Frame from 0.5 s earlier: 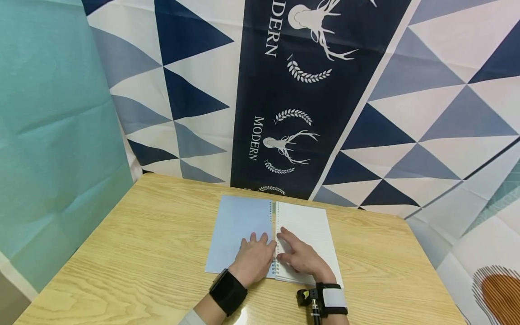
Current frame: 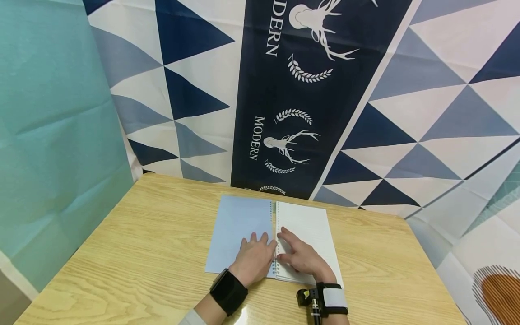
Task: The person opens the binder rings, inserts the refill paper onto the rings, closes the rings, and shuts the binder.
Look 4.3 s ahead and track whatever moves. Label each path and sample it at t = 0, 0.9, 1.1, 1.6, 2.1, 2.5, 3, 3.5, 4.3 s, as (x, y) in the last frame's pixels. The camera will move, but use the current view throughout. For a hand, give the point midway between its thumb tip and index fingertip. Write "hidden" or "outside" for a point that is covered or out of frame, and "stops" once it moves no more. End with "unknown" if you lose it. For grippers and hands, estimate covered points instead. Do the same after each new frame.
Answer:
left hand: (280, 252) (280, 252) (282, 244) (282, 220) (283, 221) (283, 220) (283, 220) (283, 215) (283, 213)
right hand: (286, 246) (285, 243) (286, 235) (285, 220) (285, 219) (285, 220) (284, 220) (285, 215) (286, 213)

